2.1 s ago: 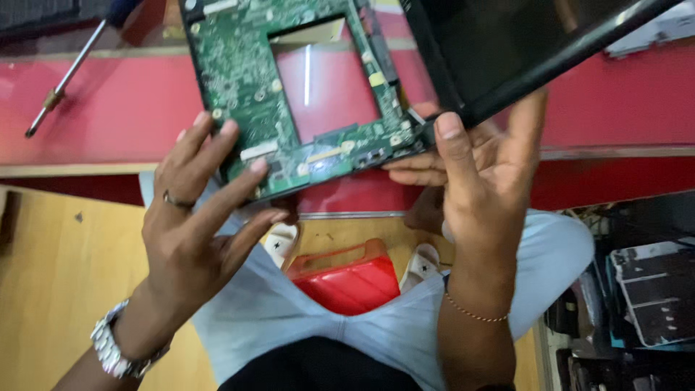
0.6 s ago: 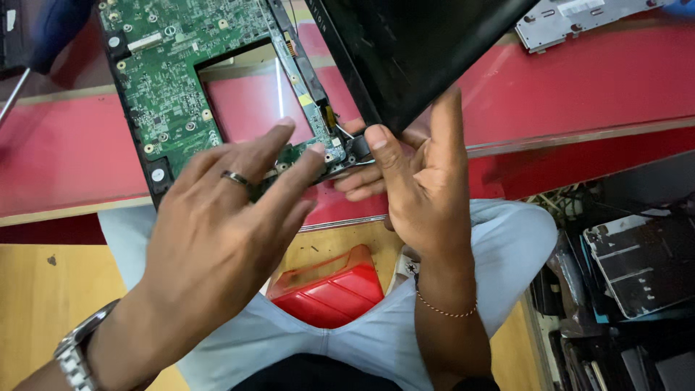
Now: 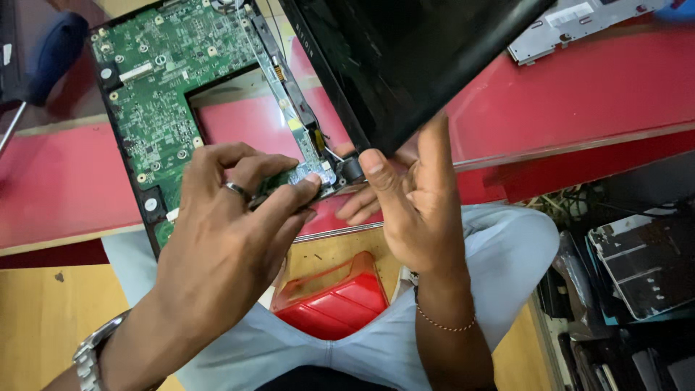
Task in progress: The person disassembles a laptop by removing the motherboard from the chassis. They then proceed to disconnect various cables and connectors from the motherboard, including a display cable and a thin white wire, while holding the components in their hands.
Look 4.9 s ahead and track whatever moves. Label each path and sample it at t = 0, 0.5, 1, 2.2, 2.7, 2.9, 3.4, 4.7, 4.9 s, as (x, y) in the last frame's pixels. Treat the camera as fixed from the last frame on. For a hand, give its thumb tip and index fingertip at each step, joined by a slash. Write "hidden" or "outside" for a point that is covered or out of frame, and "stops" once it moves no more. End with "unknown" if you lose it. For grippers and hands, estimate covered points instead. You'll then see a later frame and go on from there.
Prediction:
black laptop with exposed green motherboard: (299, 81) (315, 56) (326, 58) (310, 59) (302, 53) (296, 51) (303, 49) (311, 48) (301, 39)
left hand: (308, 215)/(309, 185) (303, 163)/(320, 115) (306, 151)/(325, 150) (298, 226)/(302, 182) (285, 226)/(302, 178) (277, 234)/(303, 174) (277, 120)/(302, 109) (279, 100)/(275, 99) (265, 137)/(283, 113)
right hand: (369, 161)/(404, 94) (371, 163)/(396, 101) (374, 165)/(392, 105) (368, 165)/(391, 100) (366, 162)/(388, 104) (352, 168)/(391, 101) (364, 165)/(387, 103) (364, 165)/(390, 105) (362, 164)/(395, 99)

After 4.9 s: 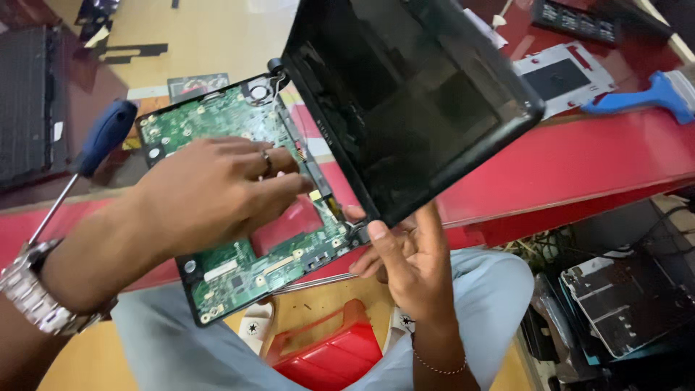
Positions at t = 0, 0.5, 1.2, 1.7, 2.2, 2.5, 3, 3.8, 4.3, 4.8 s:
black laptop with exposed green motherboard: (326, 136) (336, 132) (340, 140) (327, 141) (331, 138) (336, 137) (344, 135) (344, 137) (349, 142) (355, 142)
thin white wire: hidden (263, 193) (310, 163) (269, 189) (305, 156) (296, 174) (282, 177) (285, 182) (283, 181) (263, 135)
left hand: (293, 208)/(308, 188) (292, 169)/(271, 162) (298, 131)/(303, 119) (254, 169)/(258, 153) (276, 144)/(285, 137) (266, 160)/(270, 154) (252, 162)/(246, 162) (251, 164)/(246, 166) (257, 158)/(243, 158) (238, 114)/(233, 98)
right hand: (375, 230)/(396, 177) (376, 232)/(394, 179) (378, 234)/(393, 182) (379, 233)/(400, 181) (383, 224)/(400, 181) (396, 207)/(419, 165) (404, 206)/(427, 179) (410, 210)/(435, 189) (417, 212)/(450, 176) (414, 211)/(447, 171)

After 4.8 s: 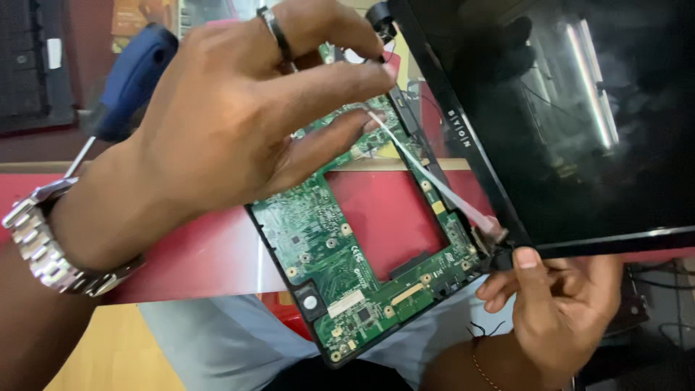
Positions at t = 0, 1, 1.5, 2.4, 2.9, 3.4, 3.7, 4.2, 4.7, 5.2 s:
black laptop with exposed green motherboard: (456, 141) (459, 134) (459, 136) (456, 138) (456, 139) (456, 139) (458, 139) (458, 144) (449, 152) (446, 152)
thin white wire: (407, 154) outside (266, 30) (261, 39) (269, 48) (263, 36) (240, 4) (229, 77) (259, 149) (355, 124)
left hand: (372, 111)/(377, 91) (334, 15)/(329, 8) (337, 9)/(323, 5) (337, 20)/(322, 9) (335, 21)/(323, 5) (335, 21)/outside (336, 13)/(321, 4) (328, 42)/(333, 36) (338, 171)/(348, 95) (322, 146)/(346, 72)
right hand: (524, 253)/(570, 211) (525, 247)/(559, 207) (524, 248)/(565, 200) (522, 252)/(550, 216) (521, 253)/(558, 210) (523, 252)/(552, 213) (522, 252)/(554, 213) (521, 252)/(543, 229) (517, 253)/(536, 222) (509, 254)/(524, 228)

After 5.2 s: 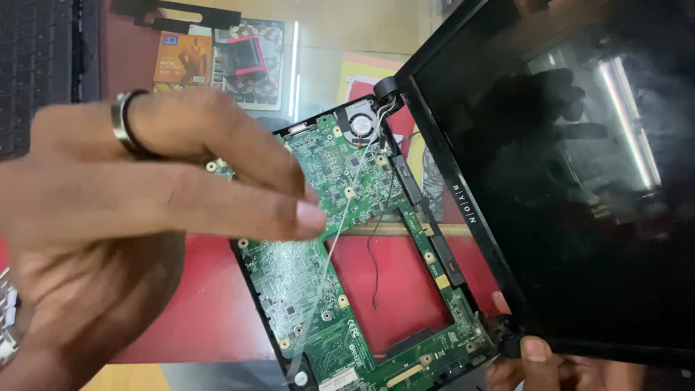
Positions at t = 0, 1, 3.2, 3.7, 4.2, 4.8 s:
black laptop with exposed green motherboard: (462, 206) (465, 205) outside (277, 1) (458, 86) (498, 252)
thin white wire: (339, 228) (349, 264) stops
left hand: (291, 273)/(334, 174) (330, 204)/(348, 184) outside/(114, 8) outside/(81, 22) (269, 210)/(241, 141) outside/(350, 372)
right hand: (528, 326)/(546, 295) (542, 335)/(607, 291) unknown

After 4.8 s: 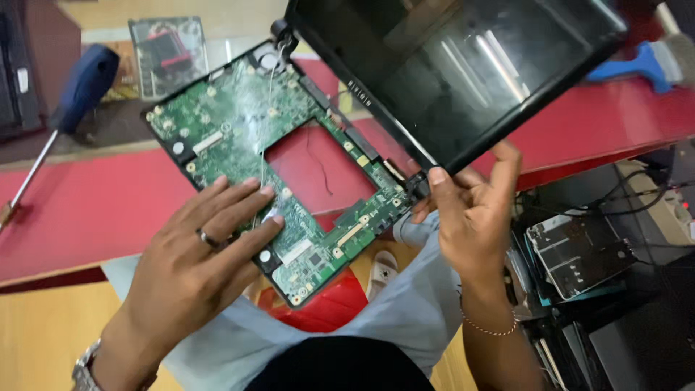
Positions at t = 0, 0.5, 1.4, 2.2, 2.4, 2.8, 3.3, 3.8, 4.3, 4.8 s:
black laptop with exposed green motherboard: (364, 109) (354, 112) (348, 116) (366, 121) (363, 117) (367, 113) (362, 116) (369, 117) stops
thin white wire: (258, 141) (258, 141) (258, 141) (258, 141) (241, 214) (343, 135) (353, 119) stops
left hand: (267, 264)/(279, 225) (292, 328)/(263, 233) (263, 281)/(228, 246) (299, 160)/(272, 83) (290, 145)/(306, 80) (308, 128)/(309, 124) (306, 301)/(321, 217) (323, 246)/(316, 222) (344, 213)/(301, 215) (354, 235)/(331, 230)
right hand: (438, 176)/(476, 148) (426, 175)/(464, 159) (493, 230)/(533, 216) (365, 284)/(367, 271) (358, 279)/(357, 268) (359, 272)/(356, 262) (342, 274)/(337, 266) (340, 274)/(340, 271) stops

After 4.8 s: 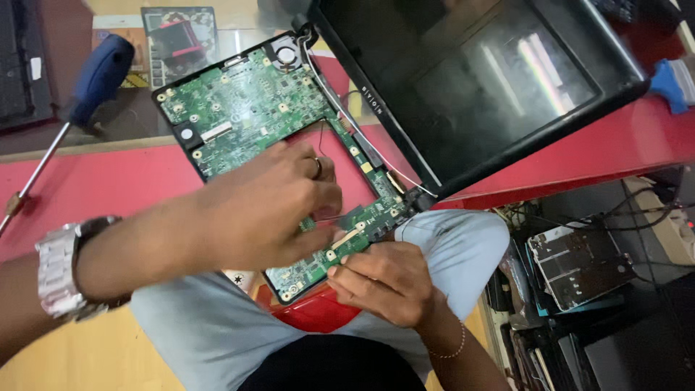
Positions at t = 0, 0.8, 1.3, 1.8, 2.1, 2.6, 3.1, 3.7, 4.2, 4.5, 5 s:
left hand: (349, 241)/(326, 234) (372, 208)/(344, 225) (375, 221)/(352, 208) (378, 213)/(393, 178) (380, 207)/(400, 183) (398, 211)/(425, 181) (408, 191)/(435, 175) (315, 248)/(330, 232) (355, 228)/(319, 222) (361, 223)/(326, 216) (362, 221)/(317, 214)
right hand: (328, 280)/(332, 276) (329, 282)/(332, 278) (335, 285)/(330, 274) (339, 282)/(326, 274) (342, 283)/(327, 275) (343, 274)/(363, 291) (315, 283)/(332, 272) (314, 293)/(334, 276) (312, 286)/(333, 272) (308, 292)/(331, 277) (310, 293)/(326, 284)

